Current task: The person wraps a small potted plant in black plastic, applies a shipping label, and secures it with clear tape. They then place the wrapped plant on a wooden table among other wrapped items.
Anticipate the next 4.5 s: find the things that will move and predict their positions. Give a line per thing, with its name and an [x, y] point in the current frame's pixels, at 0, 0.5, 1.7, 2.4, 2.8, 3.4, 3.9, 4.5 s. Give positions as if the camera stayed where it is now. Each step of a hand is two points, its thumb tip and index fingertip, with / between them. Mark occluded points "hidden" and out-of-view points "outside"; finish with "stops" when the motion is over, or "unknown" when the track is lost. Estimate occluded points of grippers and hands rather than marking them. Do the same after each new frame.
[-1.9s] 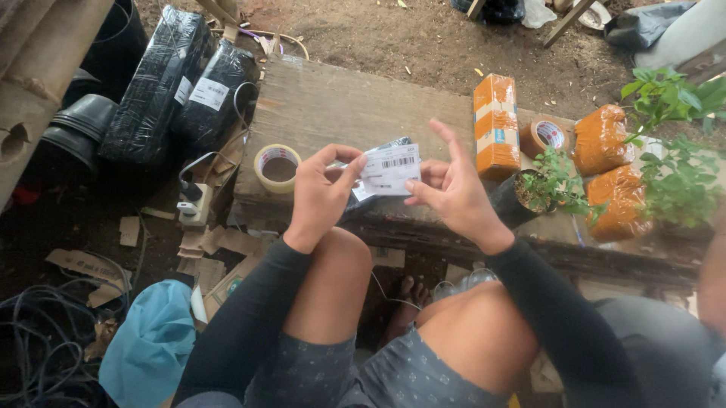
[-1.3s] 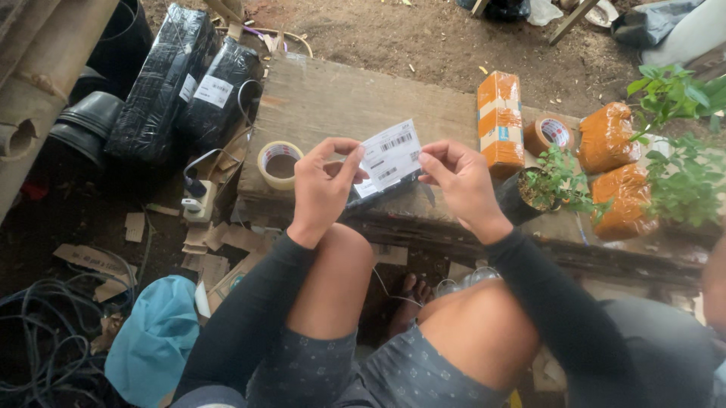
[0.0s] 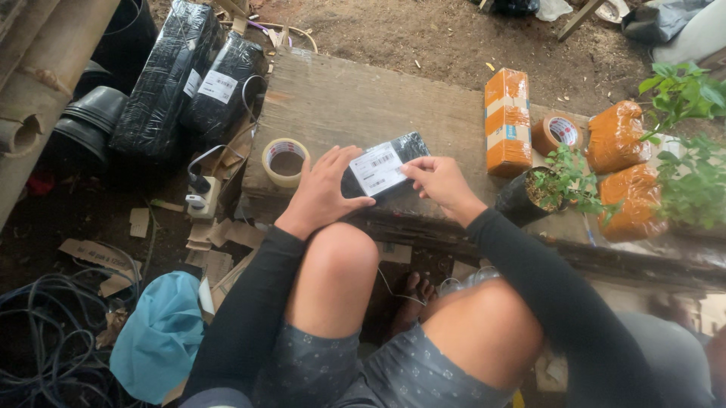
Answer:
left hand: [371, 205]/[357, 151] [373, 202]/[363, 153] [357, 216]/[365, 188] [355, 211]/[367, 192] [354, 213]/[366, 195] [354, 213]/[357, 190] [352, 210]/[348, 167] [356, 219]/[372, 189]
right hand: [404, 170]/[402, 172] [402, 170]/[400, 172] [401, 169]/[400, 171] [404, 163]/[403, 172] [422, 154]/[423, 151] [372, 202]/[387, 148] [360, 217]/[363, 160] [397, 203]/[393, 164]

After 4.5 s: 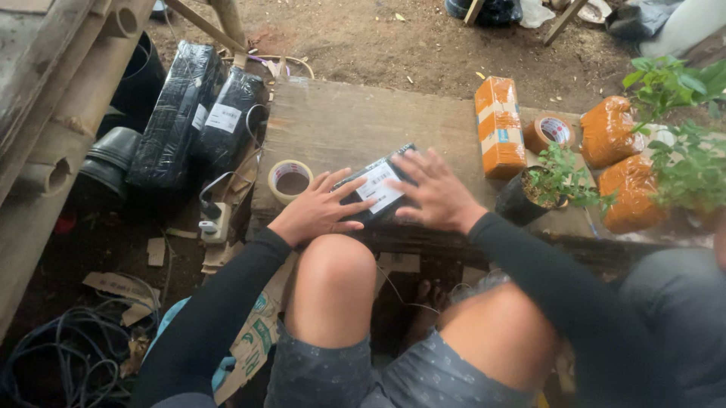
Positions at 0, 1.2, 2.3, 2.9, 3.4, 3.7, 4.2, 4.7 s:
black plastic-wrapped package: [378, 188] [397, 161] [392, 158] [396, 151] [398, 151] [398, 152] [395, 150] [389, 157]
left hand: [360, 231]/[373, 201] [399, 207]/[357, 137] [396, 188]/[399, 145] [392, 187]/[396, 170] [394, 184]/[399, 173] [385, 175]/[387, 165] [380, 198]/[392, 181] [312, 199]/[255, 144]
right hand: [400, 213]/[392, 176] [388, 210]/[383, 169] [400, 197]/[404, 139] [425, 189]/[434, 138] [410, 178]/[409, 160] [414, 168]/[410, 150] [410, 176]/[402, 167] [423, 176]/[418, 166]

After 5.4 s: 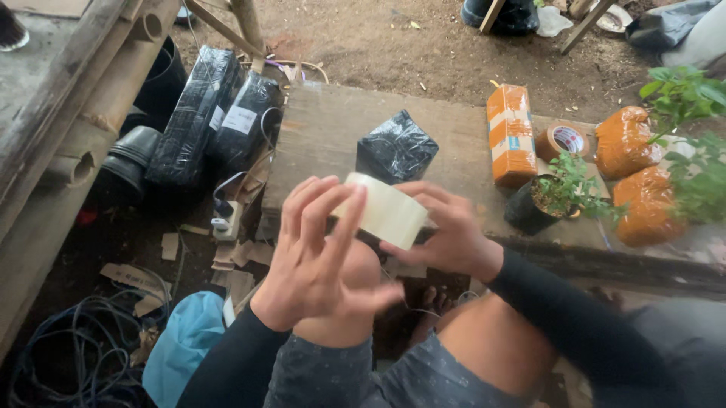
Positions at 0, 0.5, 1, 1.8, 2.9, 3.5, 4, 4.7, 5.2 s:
black plastic-wrapped package: [396, 153] [396, 153] [396, 153] [396, 153] [418, 153] [411, 160] [395, 179] [365, 178] [366, 176]
clear tape roll: [383, 211] [454, 172] [449, 188] [429, 197] [418, 222] [400, 227] [398, 194] [431, 187] [440, 196]
left hand: [394, 274]/[359, 195] [436, 232]/[460, 218] [381, 99]/[383, 99] [365, 132]/[357, 135] [386, 205]/[414, 174] [381, 207]/[413, 178] [360, 197]/[376, 149] [345, 211]/[334, 161] [345, 211]/[334, 162]
right hand: [386, 243]/[391, 206] [425, 211]/[449, 188] [448, 195]/[447, 195] [437, 189]/[429, 196] [428, 213]/[419, 223] [410, 217]/[406, 220] [407, 188]/[405, 196] [425, 173]/[430, 178] [440, 188]/[449, 193]

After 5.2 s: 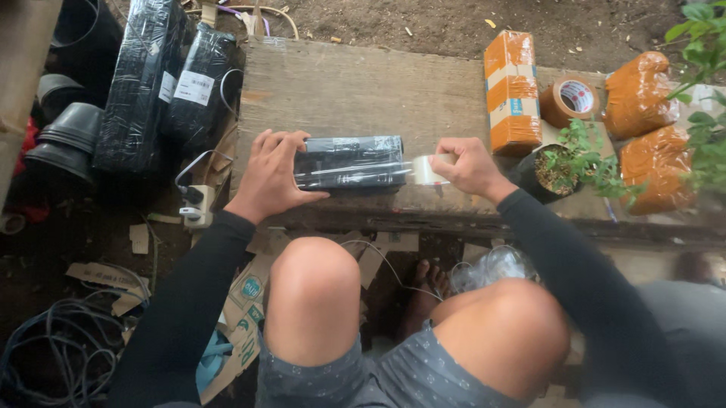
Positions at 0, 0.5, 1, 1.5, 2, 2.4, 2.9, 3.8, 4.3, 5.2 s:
black plastic-wrapped package: [344, 163] [337, 164] [315, 134] [352, 128] [337, 174] [332, 149] [281, 137] [322, 174] [307, 168] [333, 166]
clear tape roll: [431, 170] [413, 167] [409, 173] [406, 111] [353, 140] [409, 157] [357, 167] [288, 166] [349, 180] [422, 175]
left hand: [324, 195]/[305, 138] [351, 209]/[343, 130] [398, 178]/[395, 127] [374, 153]/[339, 84] [345, 207]/[335, 101] [346, 192]/[323, 96] [318, 173]/[321, 119] [294, 203]/[252, 142] [286, 200]/[264, 143] [280, 160]/[277, 165]
right hand: [431, 160]/[441, 165] [409, 166]/[421, 164] [401, 166]/[419, 161] [402, 100]/[405, 107] [336, 118]/[355, 144] [399, 135]/[410, 154] [358, 134]/[350, 145] [318, 140]/[335, 138] [337, 160]/[355, 174] [418, 161]/[432, 171]

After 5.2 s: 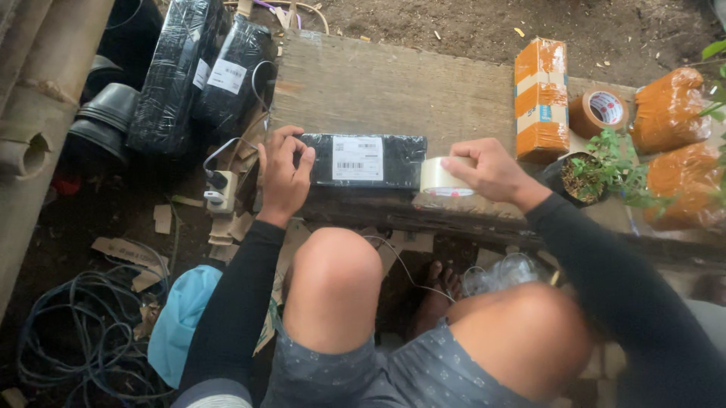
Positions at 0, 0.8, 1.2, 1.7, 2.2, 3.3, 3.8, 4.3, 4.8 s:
white shipping label: [357, 159] [358, 159] [364, 141] [350, 126] stops
black plastic-wrapped package: [357, 162] [358, 161] [365, 144] [350, 127] stops
clear tape roll: [446, 177] [443, 175] [442, 190] [385, 214] [391, 211] [392, 226] [394, 226] [401, 270] [446, 241]
left hand: [309, 151]/[304, 156] [314, 154]/[305, 158] [307, 106]/[304, 91] [383, 232]/[398, 165] [385, 235]/[391, 174] [406, 238]/[384, 204] [410, 237]/[377, 204] [405, 283]/[402, 254] [437, 253]/[451, 223]
right hand: [444, 161]/[456, 173] [433, 165]/[442, 170] [431, 168]/[441, 178] [383, 203]/[375, 201] [389, 202]/[382, 204] [432, 169]/[438, 165] [412, 191]/[402, 188] [393, 186]/[382, 153] [388, 187]/[363, 156]

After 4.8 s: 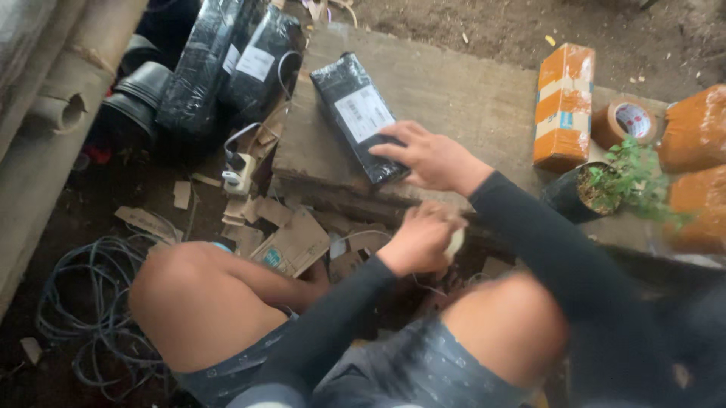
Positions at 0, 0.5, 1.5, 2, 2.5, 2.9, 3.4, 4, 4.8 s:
white shipping label: [364, 113] [360, 114] [269, 131] [232, 64] [212, 28] [216, 24] hidden hidden hidden
black plastic-wrapped package: [361, 118] [360, 120] [311, 100] [187, 71] [230, 35] [210, 25] stops
clear tape roll: [453, 240] [472, 196] [466, 189] stops
left hand: [443, 253]/[459, 225] [477, 187]/[488, 167] [308, 152]/[257, 70] [195, 84]/[147, 30] [259, 34]/outside [246, 99]/[233, 93] [301, 273]/[294, 277] [176, 292]/[167, 285] [136, 287]/[105, 259]
right hand: [399, 181]/[377, 147] [482, 165]/[487, 146] [374, 172]/[394, 78] [432, 144]/[424, 112] [446, 148]/[445, 122] [443, 181]/[434, 162] [418, 230]/[418, 203] [411, 222]/[407, 202] [325, 154]/[329, 143]

